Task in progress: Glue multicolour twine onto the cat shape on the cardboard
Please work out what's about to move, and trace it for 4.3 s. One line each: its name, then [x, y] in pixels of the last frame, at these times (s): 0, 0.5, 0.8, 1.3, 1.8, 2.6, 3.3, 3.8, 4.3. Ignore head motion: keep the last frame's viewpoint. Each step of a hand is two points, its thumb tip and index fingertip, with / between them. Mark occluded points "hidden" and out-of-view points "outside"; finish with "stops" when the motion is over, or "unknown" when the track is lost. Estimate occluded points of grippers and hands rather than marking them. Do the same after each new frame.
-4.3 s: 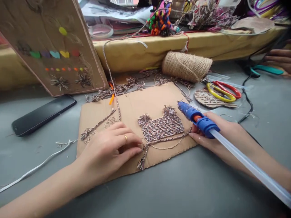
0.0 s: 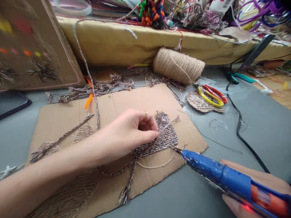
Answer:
blue hot glue gun: [239, 185] [218, 144] [209, 126] [197, 103] [192, 102] [198, 106] stops
long multicolour twine strand: [99, 124] [98, 123] [98, 122] [99, 123] [98, 128] [99, 123] [98, 128] [98, 128] [98, 133]
left hand: [156, 136]/[155, 140] [155, 136]/[155, 140] [155, 137]/[156, 140] [159, 140]/[159, 140] [156, 146]/[161, 147] [161, 148]/[164, 145] [166, 150]/[173, 154] [168, 148]/[172, 149] [168, 151]/[173, 152]

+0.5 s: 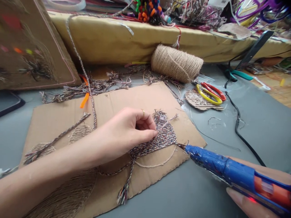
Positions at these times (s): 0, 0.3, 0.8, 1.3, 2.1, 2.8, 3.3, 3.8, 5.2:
blue hot glue gun: [216, 142] [207, 124] [195, 101] [191, 100] [196, 103] stops
long multicolour twine strand: [95, 122] [94, 122] [91, 126] [94, 132] [90, 129] [97, 133] [98, 132] [100, 137] [95, 131]
left hand: [152, 134]/[153, 139] [152, 135]/[154, 139] [156, 138]/[156, 139] [154, 144]/[159, 146] [158, 146]/[162, 143] [164, 148]/[171, 153] [166, 147]/[170, 147] [166, 150]/[172, 150] [136, 165]/[146, 159]

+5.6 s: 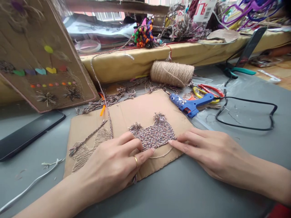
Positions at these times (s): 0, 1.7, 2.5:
blue hot glue gun: [189, 105] [235, 92] outside
right hand: [189, 149]/[170, 142] [239, 105]/[237, 108] [271, 97]/[270, 108]

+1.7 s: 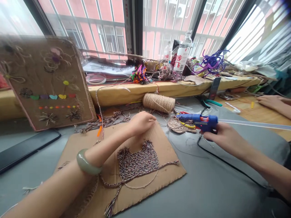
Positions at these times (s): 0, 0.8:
blue hot glue gun: [201, 122] [235, 124]
right hand: [204, 132]/[204, 134] [218, 128]/[222, 135]

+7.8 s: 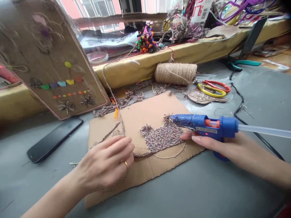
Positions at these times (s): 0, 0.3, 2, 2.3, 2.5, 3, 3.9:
blue hot glue gun: [209, 128] [209, 129] hidden [203, 171] [206, 159] [213, 125] [201, 127]
long multicolour twine strand: [124, 129] [123, 128] [121, 125] [121, 126] [120, 126] [123, 134] [124, 136]
left hand: [131, 158]/[134, 161] [133, 152]/[131, 153] [149, 139]/[150, 141] [148, 140]/[150, 141] [147, 140]/[149, 141] [144, 158]/[152, 156] [147, 161]/[155, 158]

